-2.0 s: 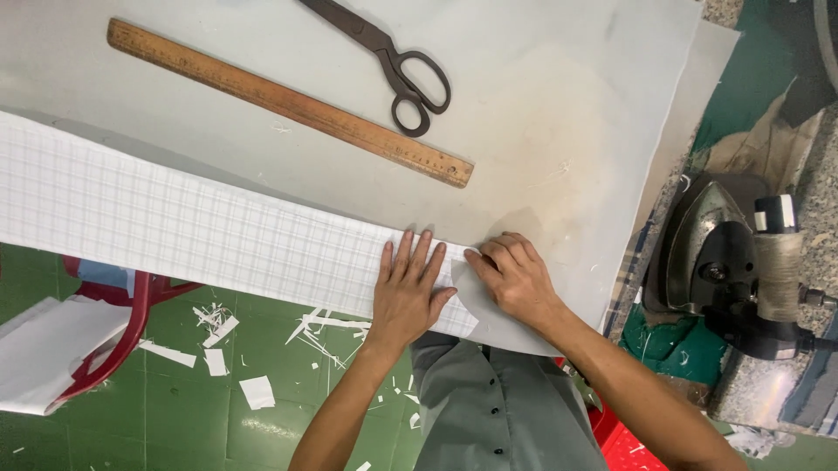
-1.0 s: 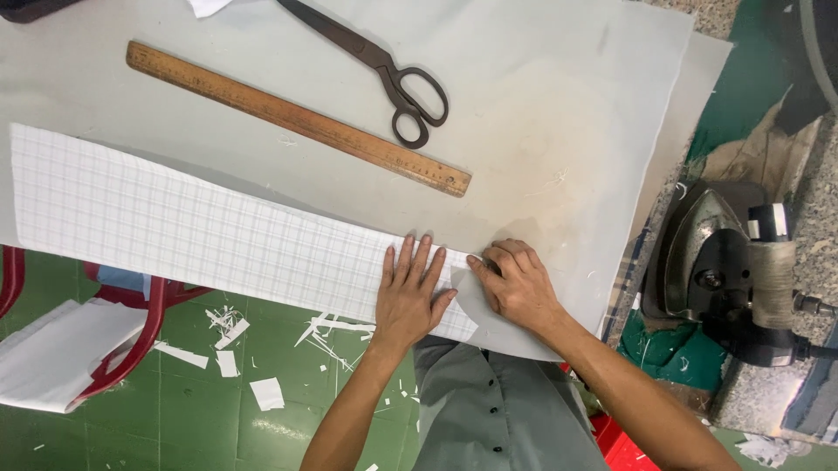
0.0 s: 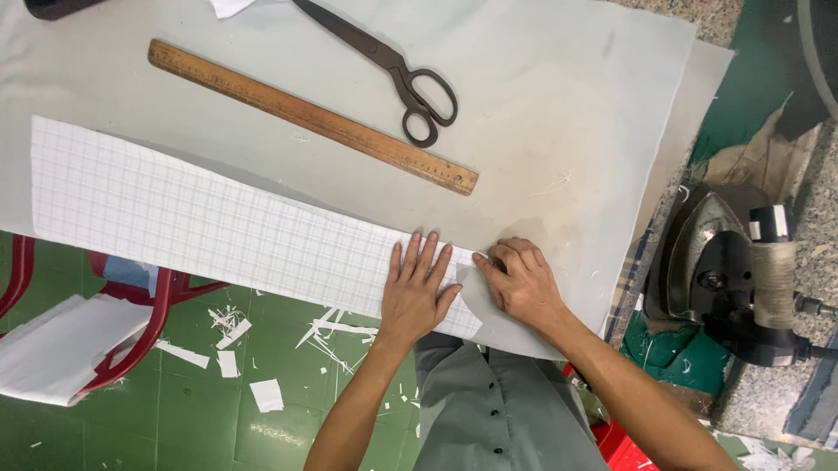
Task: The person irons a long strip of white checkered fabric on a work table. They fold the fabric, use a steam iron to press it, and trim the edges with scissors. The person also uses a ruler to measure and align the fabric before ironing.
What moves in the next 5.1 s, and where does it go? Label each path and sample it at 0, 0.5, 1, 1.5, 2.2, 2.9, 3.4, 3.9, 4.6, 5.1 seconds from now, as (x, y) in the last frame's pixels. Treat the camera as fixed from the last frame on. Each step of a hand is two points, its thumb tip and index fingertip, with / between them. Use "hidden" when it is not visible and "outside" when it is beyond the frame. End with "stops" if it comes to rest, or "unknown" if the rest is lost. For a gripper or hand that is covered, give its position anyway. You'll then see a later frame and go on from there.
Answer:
white checkered fabric strip: (249, 238) (249, 240) (249, 239) (246, 239) (219, 232) (256, 243) (253, 236) stops
left hand: (462, 285)/(452, 246) (461, 285)/(451, 246) (462, 285)/(452, 246) (463, 285)/(452, 247) (419, 315)/(390, 276) (460, 306)/(439, 276) (468, 298)/(451, 259) (431, 279)/(409, 240) (419, 274)/(406, 244) (439, 245)/(441, 224)
right hand: (486, 267)/(477, 260) (488, 267)/(476, 260) (487, 266)/(477, 261) (487, 267)/(476, 260) (400, 299)/(412, 302) (483, 274)/(492, 282) (481, 260)/(486, 245) (463, 273)/(467, 242) (573, 253)/(564, 243) (473, 250)/(472, 249)

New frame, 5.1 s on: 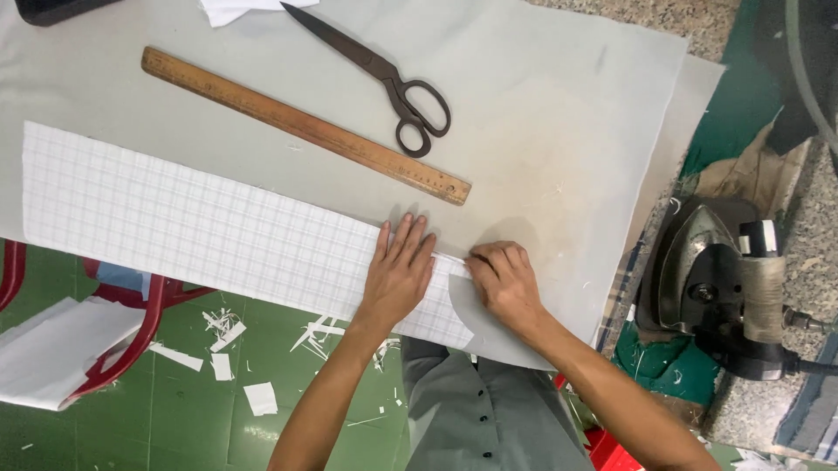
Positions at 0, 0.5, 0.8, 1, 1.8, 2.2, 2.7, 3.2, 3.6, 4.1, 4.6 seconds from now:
steam iron: (720, 285) (720, 285) (719, 287) (723, 288) (550, 297) (548, 289) (545, 294) (544, 289) (504, 278) (506, 276) (469, 268)
left hand: (433, 255)/(436, 234) (462, 302)/(457, 262) (464, 306)/(457, 265) (467, 307)/(457, 265) (470, 306)/(460, 263) (427, 283)/(411, 243) (400, 283)/(385, 240) (402, 280)/(389, 238) (399, 277)/(384, 236) (355, 267)/(340, 227) (354, 263)/(338, 226)
right hand: (467, 261)/(466, 259) (502, 285)/(493, 274) (728, 280)/(779, 263) (739, 278)/(756, 270) (519, 324)/(532, 283) (515, 314)/(526, 268) (611, 361)/(569, 323) (511, 322)/(531, 274) (473, 301)/(486, 265) (473, 309)/(484, 259) (433, 297)/(453, 252)

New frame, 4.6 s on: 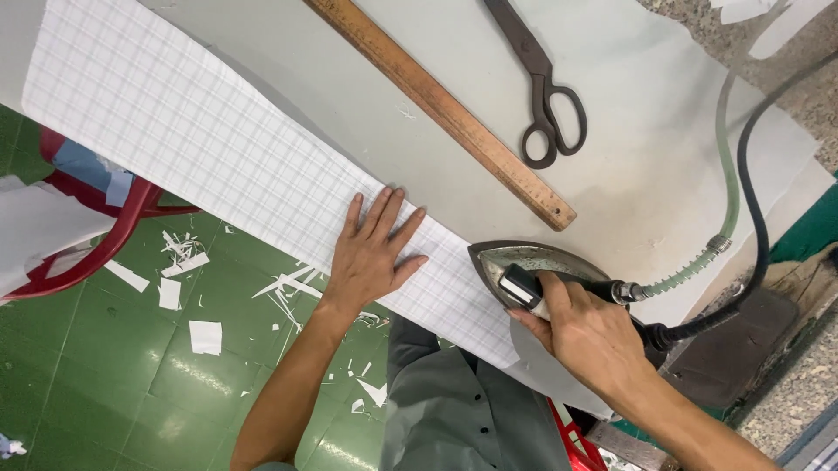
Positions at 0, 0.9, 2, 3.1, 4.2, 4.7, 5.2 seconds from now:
steam iron: (550, 294) (519, 271) (436, 218) (441, 215) (380, 176) (403, 191) (446, 216)
left hand: (429, 254)/(423, 210) (359, 209)/(348, 160) (338, 180)/(322, 131) (288, 155)/(281, 110) (219, 116)/(208, 66) (297, 174)/(291, 118) (294, 167)/(290, 112)
right hand: (515, 317)/(548, 277) (489, 291)/(512, 247) (406, 242)/(433, 192) (413, 230)/(439, 193) (406, 242)/(393, 176) (380, 215)/(396, 168) (427, 237)/(441, 197)

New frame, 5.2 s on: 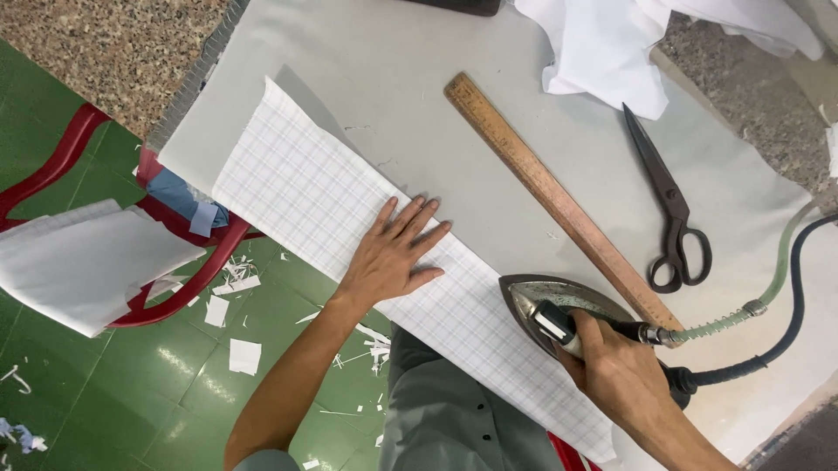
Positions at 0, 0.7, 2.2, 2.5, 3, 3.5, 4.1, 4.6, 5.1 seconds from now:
steam iron: (581, 331) (520, 281) (476, 240) (474, 241) (433, 197) (433, 196) (406, 166) stops
left hand: (446, 270)/(450, 223) (394, 221)/(392, 174) (354, 190)/(348, 140) (350, 182)/(347, 139) (351, 181)/(349, 137) (336, 171)/(331, 126) (333, 165)/(330, 125) (327, 164)/(321, 120) (323, 157)/(316, 113)
right hand: (560, 346)/(577, 313) (497, 300)/(511, 256) (445, 258)/(479, 227) (446, 259)/(478, 224) (401, 216)/(435, 183) (401, 217)/(437, 184) (371, 189)/(407, 156) stops

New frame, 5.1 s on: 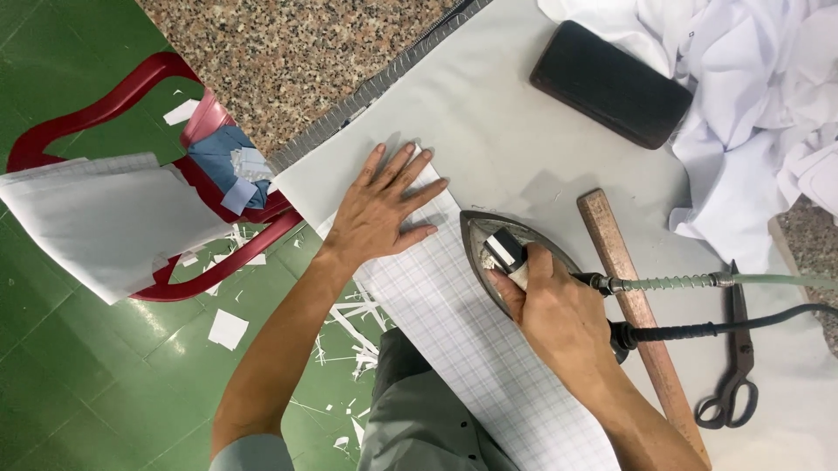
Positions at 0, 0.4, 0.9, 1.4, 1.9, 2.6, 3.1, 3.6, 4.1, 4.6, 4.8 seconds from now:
white checkered fabric strip: (473, 338) (473, 338) (473, 338) (473, 338) (473, 338) (473, 338) (473, 338) (473, 338) (473, 338) (492, 368) (485, 357)
steam iron: (529, 268) (530, 268) (521, 258) (484, 195) (485, 195) (475, 184) (575, 378) outside outside stops
black rectangular block: (611, 85) (611, 85) (611, 85) (611, 85) (616, 96) outside (501, 284) (646, 410) (708, 313) (663, 250) (663, 250)
wooden ruler: (644, 332) (644, 332) (644, 332) (644, 332) (644, 332) (644, 332) (644, 332) (644, 332) (729, 313) (751, 341) (751, 341)
large black scissors: (741, 353) (741, 353) (741, 353) (741, 353) (741, 353) (741, 353) (741, 353) (741, 353) (776, 334) (789, 351) (789, 351)
left hand: (441, 227)/(448, 183) (439, 225)/(444, 183) (434, 214)/(441, 175) (398, 173)/(385, 115) (558, 115)/(599, 86) (394, 43)/outside (467, 293)/(495, 257) (612, 413)/(654, 413) (667, 319)/(723, 315) (452, 223)/(476, 190) (438, 228)/(427, 214)
right hand: (491, 278)/(532, 255) (491, 278)/(533, 254) (485, 268)/(527, 245) (441, 187)/(483, 181) (422, 173)/(456, 160) (417, 164)/(451, 156) (537, 375)/(563, 365) outside outside (641, 469)/(672, 466) (594, 445)/(623, 431)

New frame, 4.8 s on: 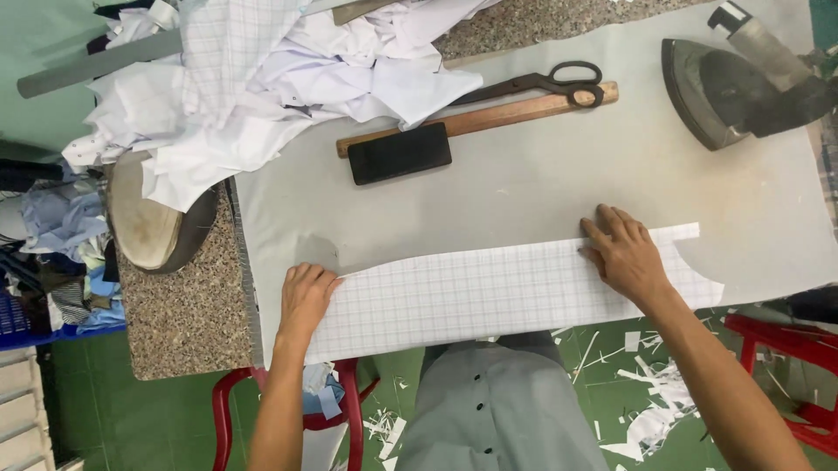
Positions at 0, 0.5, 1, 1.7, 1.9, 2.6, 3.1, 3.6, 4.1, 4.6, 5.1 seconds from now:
white checkered fabric strip: (495, 293) (492, 301) (488, 302) (479, 302) (477, 301) (485, 301) stops
left hand: (345, 281)/(334, 283) (310, 305)/(319, 295) (295, 331)/(279, 320) (354, 315)/(333, 290) (352, 313)/(335, 288) (350, 313)/(323, 292) stops
right hand: (586, 248)/(583, 219) (650, 273)/(634, 258) (690, 287)/(693, 269) (647, 300)/(662, 263) (653, 297)/(664, 259) (698, 292)/(722, 259) stops

